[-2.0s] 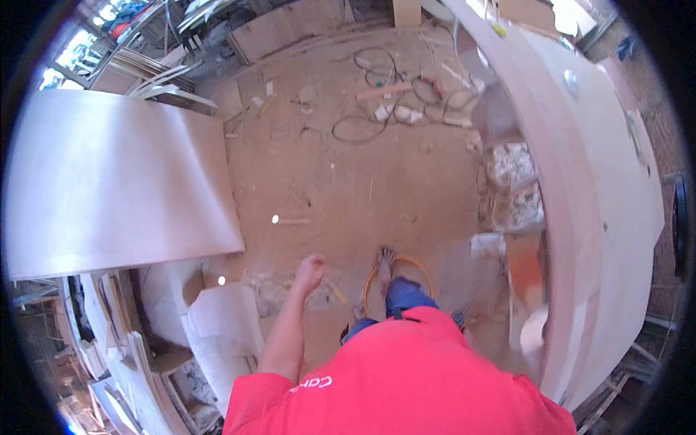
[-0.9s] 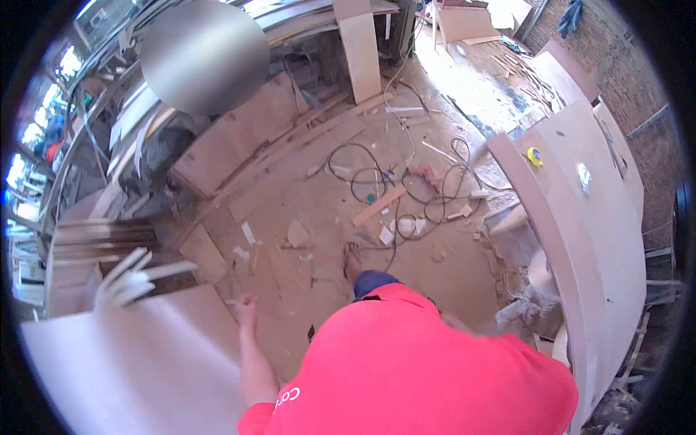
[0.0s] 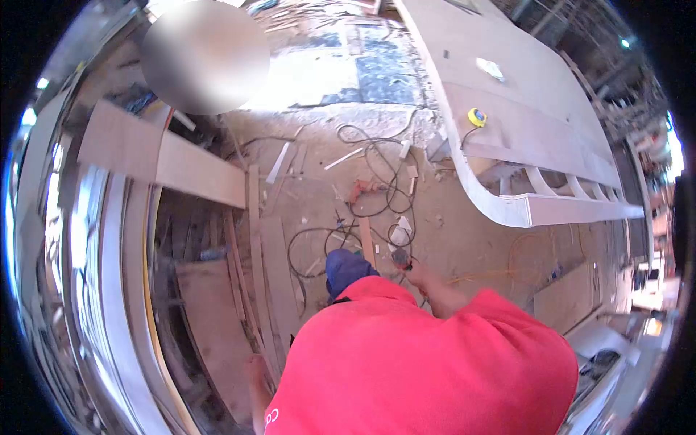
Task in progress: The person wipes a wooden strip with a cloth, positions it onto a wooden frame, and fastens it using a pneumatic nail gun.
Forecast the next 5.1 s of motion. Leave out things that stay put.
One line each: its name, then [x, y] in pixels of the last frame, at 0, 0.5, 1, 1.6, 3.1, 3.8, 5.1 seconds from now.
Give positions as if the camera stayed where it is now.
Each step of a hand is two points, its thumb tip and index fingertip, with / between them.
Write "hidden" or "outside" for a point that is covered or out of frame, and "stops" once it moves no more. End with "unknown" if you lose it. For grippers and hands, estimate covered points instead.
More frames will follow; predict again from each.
orange pneumatic nail gun: [403, 260] [398, 224] [378, 124] [455, 69] [467, 78] stops
left hand: [258, 353]/[260, 352] [233, 224]/[235, 226] [245, 126]/[246, 128] [298, 57]/[297, 59] [416, 22]/[411, 32] [376, 35]/[373, 37] [351, 42]/[350, 42]
right hand: [399, 271]/[402, 257] [388, 213]/[396, 215] [371, 101]/[378, 104] [446, 49]/[464, 52] [418, 40]/[431, 41] [420, 44]/[428, 47] [464, 55]/[468, 53]

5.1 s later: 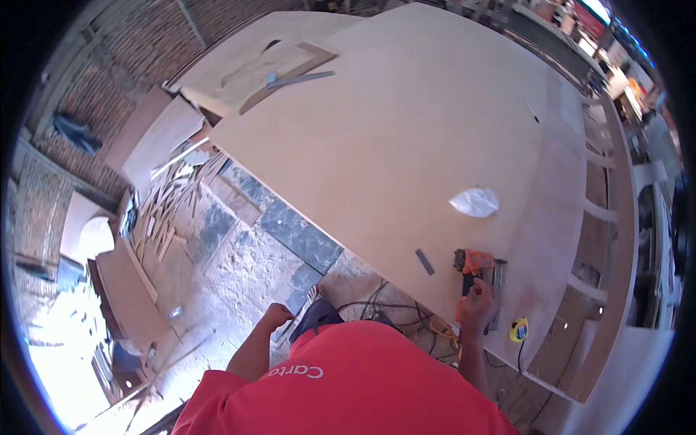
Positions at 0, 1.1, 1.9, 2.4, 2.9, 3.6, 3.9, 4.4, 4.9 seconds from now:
left hand: [293, 319]/[290, 317] [354, 322]/[352, 320] [418, 406]/[418, 400] outside outside outside outside outside outside
right hand: [473, 290]/[476, 282] [270, 423]/[268, 421] outside outside outside outside outside outside outside

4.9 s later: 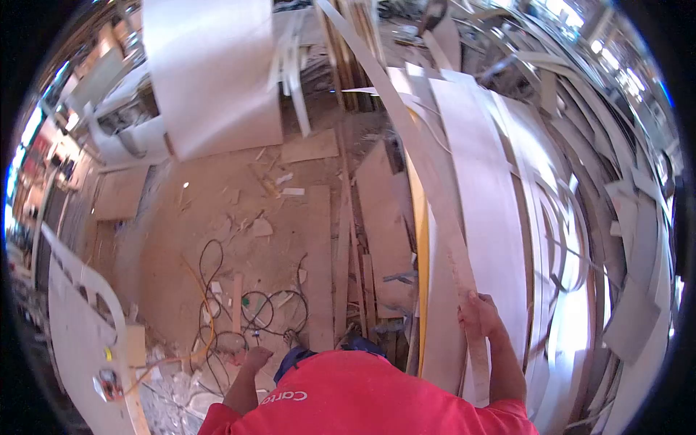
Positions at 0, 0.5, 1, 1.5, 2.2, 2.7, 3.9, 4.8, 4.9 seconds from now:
long thin wooden strip: [440, 201] [234, 188] [101, 271] [98, 333] [90, 331] [90, 325] [84, 340] stops
yellow tape measure: [109, 353] [109, 353] [109, 353] [109, 353] [109, 353] [109, 353] [103, 352] outside [122, 430]
left hand: [271, 354]/[270, 356] [264, 393]/[265, 389] [240, 409]/[241, 408] [243, 426]/[244, 426] [183, 415]/[188, 416] outside [102, 357]/[97, 352] [108, 417]/[104, 421] [99, 400]/[95, 403]
right hand: [470, 293]/[462, 302] [367, 281]/[367, 292] [200, 344]/[216, 340] [155, 344]/[167, 351] [113, 339]/[123, 347] [108, 346]/[101, 330] [146, 371]/[150, 366] [147, 379]/[151, 376] [146, 381]/[149, 378]

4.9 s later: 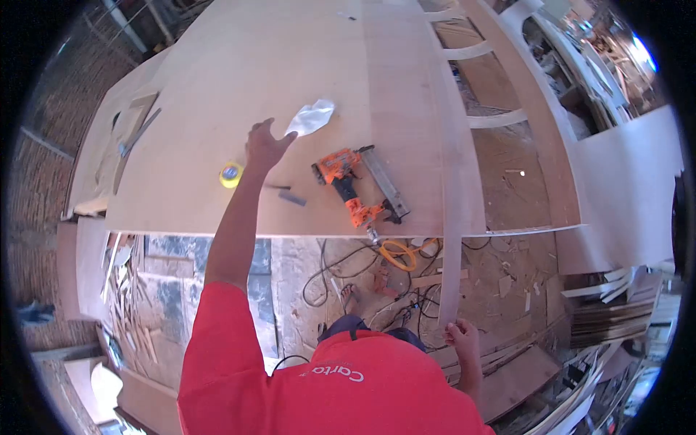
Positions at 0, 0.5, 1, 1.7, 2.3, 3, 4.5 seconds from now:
long thin wooden strip: [452, 147] [448, 141] [499, 186] [489, 193] [502, 178] [345, 209] [139, 114]
crumpled white cloth: [311, 117] [311, 113] [406, 178] [544, 348] [537, 352] [501, 334] [127, 150]
left hand: [294, 137]/[272, 118] [307, 123]/[295, 112] [395, 195]/[385, 184] [461, 288]/[442, 282] [463, 262]/[451, 270] [319, 372]/[322, 370] [109, 272]/[111, 274]
right hand: [449, 327]/[449, 323] [451, 346]/[453, 341] [475, 301]/[470, 288] [555, 354]/[551, 342] [550, 353]/[541, 342] [517, 333]/[506, 321] [132, 130]/[123, 139]

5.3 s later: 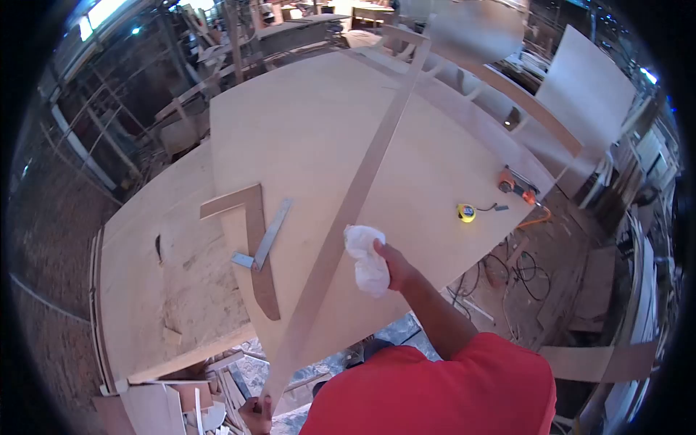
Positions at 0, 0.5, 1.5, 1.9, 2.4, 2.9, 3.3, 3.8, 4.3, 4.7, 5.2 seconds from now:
long thin wooden strip: [359, 190] [336, 269] [368, 267] [425, 235] [421, 215] [434, 201] [436, 196] stops
crumpled white cloth: [368, 259] [302, 335] [453, 348] [524, 304] [519, 262] [534, 181] [523, 150] [516, 145] stops
left hand: [270, 398]/[261, 405] [196, 395]/[197, 397] [277, 333]/[270, 328] [405, 265]/[400, 258] [423, 225]/[415, 205] [420, 216]/[417, 208] [417, 210]/[415, 207] [412, 217]/[415, 208] stops
right hand: [377, 241]/[355, 244] [307, 320]/[296, 323] [462, 339]/[446, 337] [540, 294]/[521, 292] [516, 253]/[516, 251] [534, 168]/[532, 172] [518, 141]/[519, 143] [511, 137]/[513, 138] stops

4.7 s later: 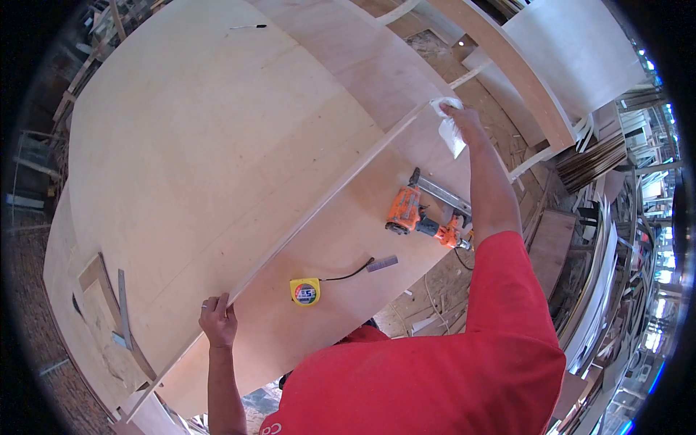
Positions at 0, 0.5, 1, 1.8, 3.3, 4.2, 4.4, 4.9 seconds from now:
long thin wooden strip: [274, 252] [274, 253] [273, 252] [267, 259] [266, 256] [239, 286] [234, 290] [230, 295]
crumpled white cloth: [448, 122] [445, 128] [432, 138] [404, 153] [439, 126] [327, 217] [318, 222] [290, 240]
right hand: [439, 105]/[443, 106] [437, 110]/[441, 111] [419, 125]/[424, 124] [390, 147]/[395, 139] [429, 110]/[438, 107] [315, 223]/[322, 205] [305, 226]/[311, 209] [282, 248]/[287, 230]

